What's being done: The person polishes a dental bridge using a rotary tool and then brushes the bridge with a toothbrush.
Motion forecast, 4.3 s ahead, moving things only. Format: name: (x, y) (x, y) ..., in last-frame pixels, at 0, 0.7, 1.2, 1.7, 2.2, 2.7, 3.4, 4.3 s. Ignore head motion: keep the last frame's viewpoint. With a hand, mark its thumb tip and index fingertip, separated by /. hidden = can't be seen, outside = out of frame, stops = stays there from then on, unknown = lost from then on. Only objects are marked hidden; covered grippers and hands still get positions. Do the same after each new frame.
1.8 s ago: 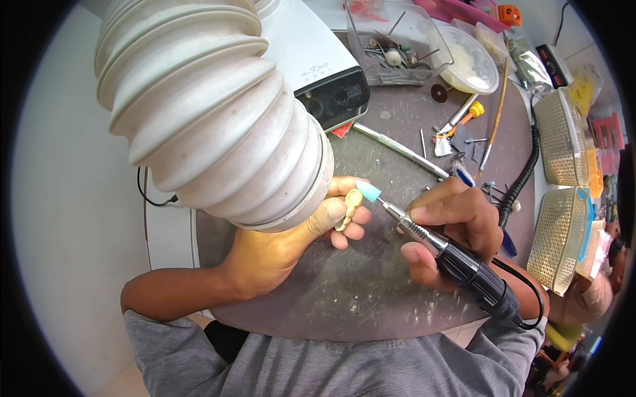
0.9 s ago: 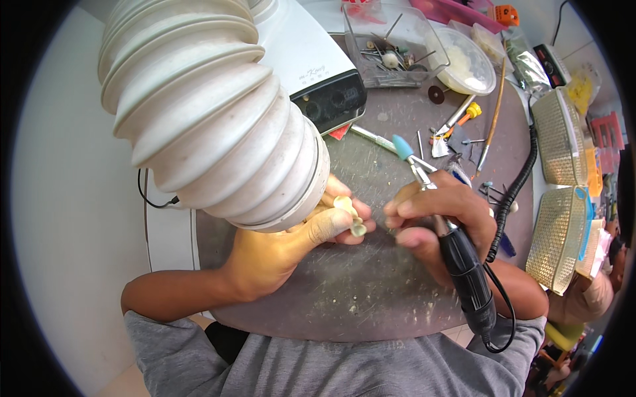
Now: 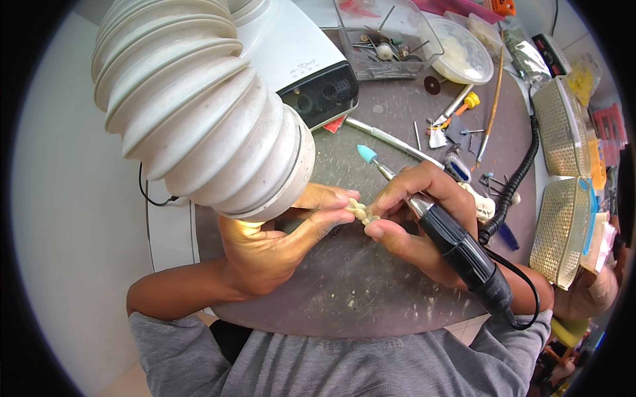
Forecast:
ivory dental bridge: (361, 212) (363, 211) (366, 215) (375, 205) (349, 195) (346, 200) (346, 201) (364, 211)
black rotary tool with blue polishing tip: (446, 234) (446, 234) (449, 228) (450, 218) (459, 226) (462, 242) (455, 247) (452, 236)
left hand: (336, 215)/(340, 207) (342, 214)/(344, 200) (341, 218)/(347, 213) (357, 234)/(357, 208) (340, 207)/(346, 196) (332, 209)/(325, 196) (333, 214)/(329, 201) (343, 225)/(346, 208)
right hand: (371, 232)/(383, 206) (370, 231)/(384, 207) (373, 227)/(380, 201) (384, 214)/(386, 199) (396, 226)/(387, 182) (403, 240)/(420, 202) (397, 244)/(408, 208) (385, 222)/(393, 210)

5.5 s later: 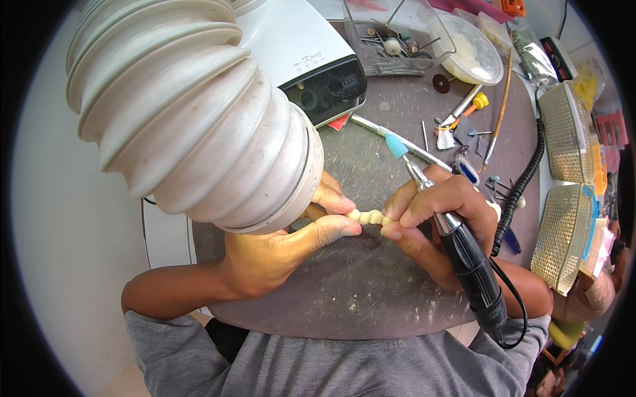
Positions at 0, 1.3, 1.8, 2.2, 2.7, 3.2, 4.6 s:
ivory dental bridge: (370, 217) (364, 215) (365, 196) (350, 200) (353, 206) (351, 209) (349, 201)
black rotary tool with blue polishing tip: (458, 246) (459, 247) (453, 245) (473, 288) (450, 276) (446, 280) (546, 140)
left hand: (340, 228)/(339, 208) (349, 224)/(364, 203) (354, 204)/(352, 177) (342, 194)/(361, 160) (340, 202)/(366, 174) (342, 202)/(367, 173) (352, 212)/(359, 189)
right hand: (390, 232)/(402, 219) (381, 227)/(398, 212) (383, 216)/(398, 201) (406, 242)/(410, 198) (395, 235)/(425, 219) (390, 241)/(419, 224) (533, 163)/(537, 156)

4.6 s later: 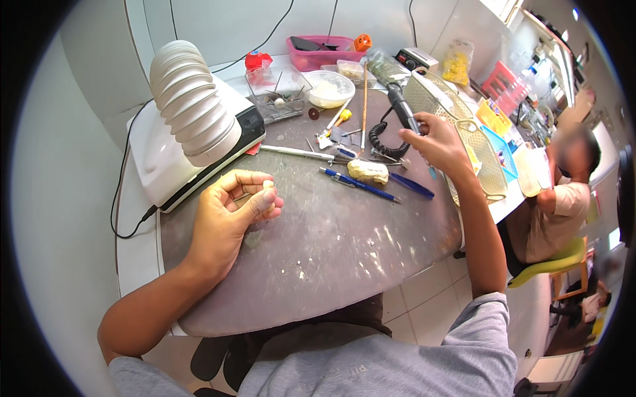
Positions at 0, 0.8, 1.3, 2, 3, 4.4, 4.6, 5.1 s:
ivory dental bridge: (268, 188) (259, 180) (267, 186) (268, 191) hidden hidden (234, 184) (234, 184)
black rotary tool with blue polishing tip: (403, 112) (394, 121) stops
blue and clear toothbrush: (394, 177) (392, 169) (322, 166) (305, 179) (318, 153) (322, 145) (298, 180) (285, 201)
left hand: (271, 190)/(273, 182) (264, 181)/(266, 164) (273, 196)/(277, 172) (271, 196)/(277, 182) (251, 193)/(261, 164) (174, 158)/(250, 157) (177, 159)/(250, 159) (182, 160)/(259, 163)
right hand: (404, 133)/(410, 130) (409, 179)/(406, 171) (356, 174)/(349, 160) (343, 186)/(329, 166) (355, 165)/(339, 142) (358, 161)/(340, 134) (346, 183)/(316, 161) (333, 195)/(302, 176)

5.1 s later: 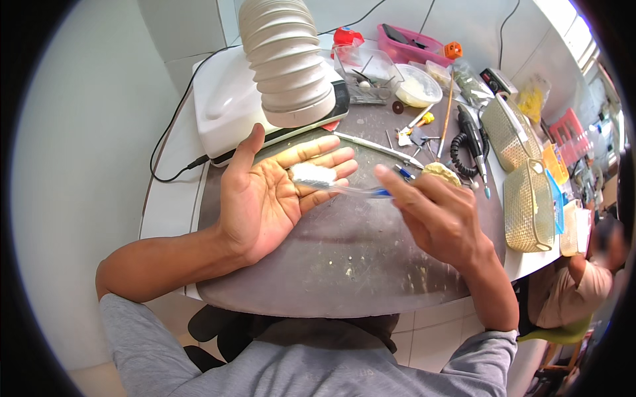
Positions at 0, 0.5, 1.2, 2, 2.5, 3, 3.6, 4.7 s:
ivory dental bridge: (305, 155) (305, 155) (329, 157) (324, 163) (321, 156) (323, 155) (323, 155) (334, 169)
blue and clear toothbrush: (366, 192) (418, 148) (403, 157) (388, 175) (393, 178) (406, 159) (398, 176) (370, 134)
left hand: (255, 114)/(337, 141) (304, 180)/(303, 195) (330, 172)/(337, 144) (324, 160)/(332, 149) (316, 152)/(322, 147) (316, 149)/(321, 149) (314, 146)/(319, 148) (329, 174)/(333, 161)
right hand: (404, 196)/(382, 169) (440, 168)/(434, 141) (429, 175)/(422, 156) (413, 192)/(397, 159) (421, 200)/(401, 165) (425, 190)/(408, 159) (423, 188)/(406, 156) (351, 170)/(348, 169)

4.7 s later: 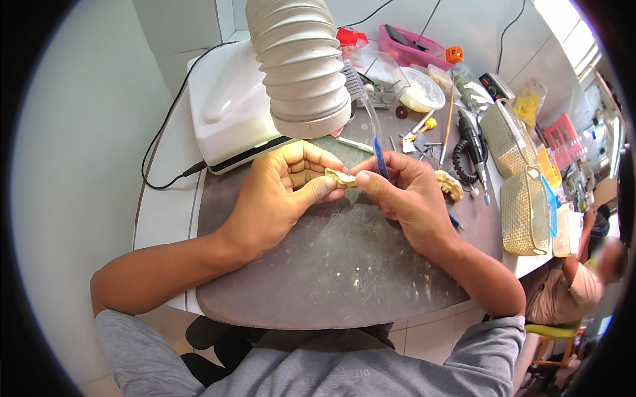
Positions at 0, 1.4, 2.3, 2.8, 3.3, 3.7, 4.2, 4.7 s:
ivory dental bridge: (341, 178) (331, 168) stops
blue and clear toothbrush: (378, 142) (425, 171) (399, 184) (395, 189) (394, 189) (410, 171) (400, 188) (411, 183)
right hand: (359, 179)/(353, 177) (431, 188)/(423, 162) (427, 189)/(417, 163) (422, 195)/(413, 164) (424, 195)/(417, 162) (425, 195)/(418, 164) (424, 201)/(414, 177) (426, 197)/(418, 165)

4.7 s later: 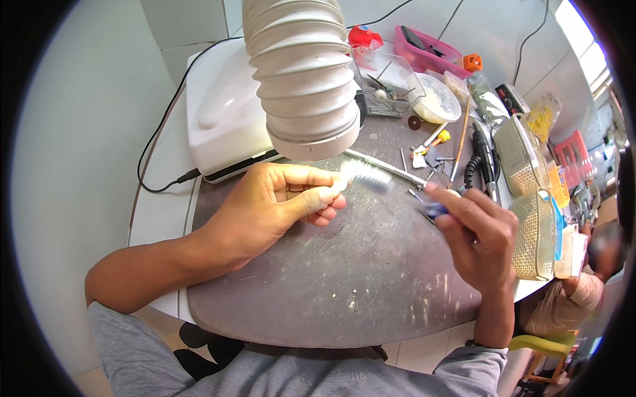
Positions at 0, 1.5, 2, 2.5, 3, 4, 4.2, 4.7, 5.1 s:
ivory dental bridge: (339, 186) (307, 177) (315, 183) (324, 189) (329, 187) (362, 230) (358, 221) (348, 198) (333, 183)
blue and clear toothbrush: (419, 203) (386, 209) (384, 205) (411, 192) (420, 188) (362, 256) (358, 259) (373, 199) (411, 218)
left hand: (337, 192)/(343, 194) (310, 185)/(308, 169) (302, 181)/(302, 165) (327, 195)/(329, 181) (331, 190)/(341, 178) (352, 234)/(354, 213) (358, 242)/(355, 230) (345, 210)/(349, 190) (333, 190)/(337, 176)
right hand: (433, 219)/(429, 185) (411, 219)/(420, 215) (414, 209)/(416, 192) (432, 216)/(427, 189) (434, 211)/(435, 177) (380, 250)/(370, 210) (372, 253)/(367, 229) (368, 227)/(379, 213) (426, 232)/(422, 212)

